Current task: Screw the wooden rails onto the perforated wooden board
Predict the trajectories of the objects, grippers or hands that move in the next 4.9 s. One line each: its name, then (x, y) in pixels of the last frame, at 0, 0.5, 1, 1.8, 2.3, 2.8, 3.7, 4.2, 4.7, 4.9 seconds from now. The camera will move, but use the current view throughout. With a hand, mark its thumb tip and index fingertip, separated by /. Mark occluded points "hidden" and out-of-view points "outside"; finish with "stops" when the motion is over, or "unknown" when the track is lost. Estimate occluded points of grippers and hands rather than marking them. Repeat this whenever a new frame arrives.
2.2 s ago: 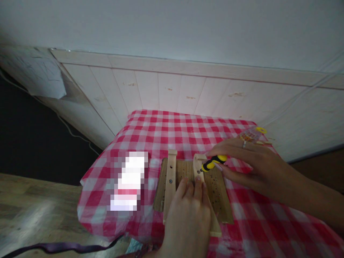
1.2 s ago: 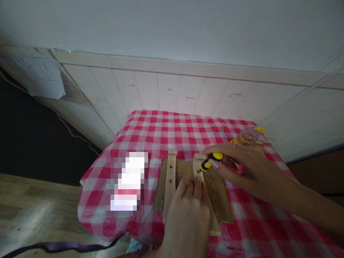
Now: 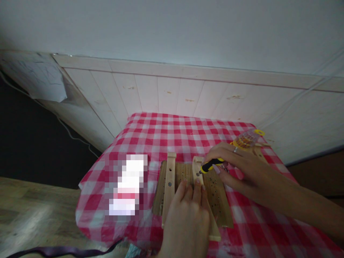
right hand: (214, 166)/(204, 166) (214, 160)/(201, 152) (210, 161)/(208, 162) (213, 170)/(205, 166) (217, 162)/(206, 158) unknown

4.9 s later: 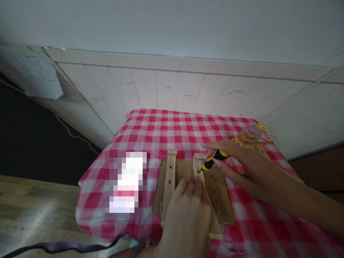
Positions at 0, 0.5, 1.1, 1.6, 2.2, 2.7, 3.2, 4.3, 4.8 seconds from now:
yellow and black screwdriver: (213, 159) (212, 161) (235, 160) (235, 181) (235, 174) stops
clear and yellow screwdriver bit case: (250, 135) (250, 135) (250, 135) (250, 135) (250, 135) (250, 135) (250, 135) (239, 132) (222, 135)
curved wooden hook rail: (203, 187) (203, 187) (203, 187) (203, 188) (202, 188) (202, 187) (202, 187) (211, 202) (211, 202)
left hand: (205, 202)/(202, 184) (206, 202)/(202, 185) (203, 201)/(201, 186) (207, 203)/(202, 186) (210, 205)/(203, 187) (204, 204)/(206, 189) (211, 203)/(207, 188) (205, 214)/(202, 163) (189, 231)/(191, 184)
right hand: (217, 161)/(202, 152) (213, 160)/(198, 157) (242, 154)/(231, 147) (239, 166)/(233, 169) (239, 173)/(226, 164) (215, 180)/(202, 178) (217, 179)/(204, 177) (240, 128)/(242, 118) (221, 133)/(223, 125)

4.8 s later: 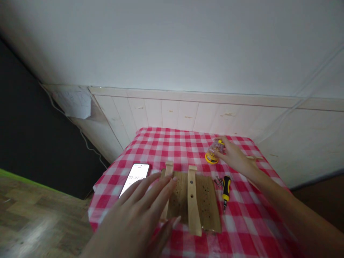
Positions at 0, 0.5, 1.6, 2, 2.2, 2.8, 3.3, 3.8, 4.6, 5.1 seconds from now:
small metal screw: (191, 182) (191, 182) (191, 182) (191, 182) (191, 182) (191, 182) (192, 182) (205, 179) hidden hidden
left hand: (171, 211)/(176, 180) (163, 191)/(170, 170) (201, 210)/(199, 203) (218, 239)/(198, 198) (200, 223)/(197, 198) (197, 218)/(195, 198) (196, 218)/(195, 198) (197, 215)/(195, 196) (198, 212)/(195, 197) (199, 215)/(196, 197)
right hand: (212, 149)/(214, 142) (210, 150)/(212, 141) (211, 167)/(211, 173) (198, 177)/(198, 183) (197, 178)/(196, 183) (194, 177)/(190, 182) (197, 179)/(191, 179) (210, 179)/(204, 178) (221, 176)/(217, 175) (220, 177)/(215, 178)

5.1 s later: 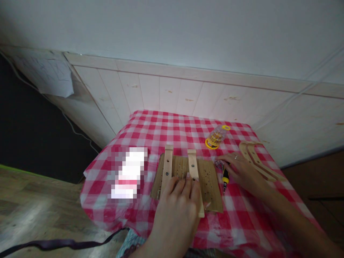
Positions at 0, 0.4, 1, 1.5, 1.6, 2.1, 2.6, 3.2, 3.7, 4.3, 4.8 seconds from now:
left hand: (201, 197)/(198, 181) (203, 196)/(198, 181) (197, 200)/(198, 182) (199, 206)/(199, 183) (199, 208)/(199, 183) (198, 203)/(199, 182) (199, 206)/(198, 182) (198, 205)/(198, 182) (192, 193)/(197, 181) (193, 191)/(197, 181) (190, 192)/(197, 182)
right hand: (222, 161)/(215, 162) (214, 156)/(208, 150) (197, 153)/(189, 151) (198, 153)/(190, 149) (198, 153)/(190, 149) (198, 151)/(192, 150) (195, 152)/(190, 150) (194, 153)/(190, 151) (197, 160)/(201, 158) (200, 160)/(194, 160) (225, 151)/(226, 156)

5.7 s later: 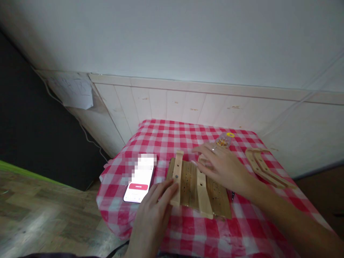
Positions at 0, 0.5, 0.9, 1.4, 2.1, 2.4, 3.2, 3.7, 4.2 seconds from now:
curved wooden hook rail: (176, 179) (177, 180) (177, 180) (178, 185) (179, 190) stops
left hand: (161, 200)/(178, 184) (161, 195)/(175, 184) (163, 194)/(176, 185) (168, 196)/(177, 190) (172, 206)/(180, 189) (171, 205)/(176, 181) (172, 203)/(179, 186) (174, 198)/(173, 181) (170, 195)/(173, 179)
right hand: (196, 159)/(194, 154) (180, 152)/(178, 156) (181, 153)/(178, 156) (178, 156)/(176, 159) (203, 154)/(199, 148) (237, 176)/(228, 177) (180, 160)/(180, 164) (181, 159)/(177, 164) (179, 157)/(177, 162)

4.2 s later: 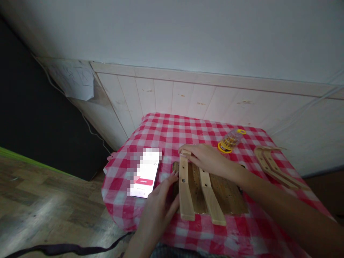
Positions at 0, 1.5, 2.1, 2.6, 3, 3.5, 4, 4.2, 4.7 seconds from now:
curved wooden hook rail: (184, 185) (178, 171) (182, 170) (178, 161) (197, 168) (202, 172) (193, 174) (187, 172) (188, 175)
small metal screw: (183, 181) hidden hidden (186, 165) hidden hidden hidden hidden hidden
left hand: (176, 192)/(180, 176) (177, 173)/(181, 171) (185, 174)/(185, 173) (181, 164)/(179, 162) (191, 173)/(198, 166) (193, 178)/(208, 170) (181, 175)/(197, 169) (176, 178)/(191, 171) (174, 180)/(191, 174)
right hand: (186, 154)/(184, 158) (182, 186)/(176, 164) (185, 185)/(180, 164) (188, 164)/(189, 164) (204, 169)/(203, 171) (202, 160)/(209, 164) (192, 162)/(197, 167) (223, 152)/(228, 161) (240, 168)/(238, 171)

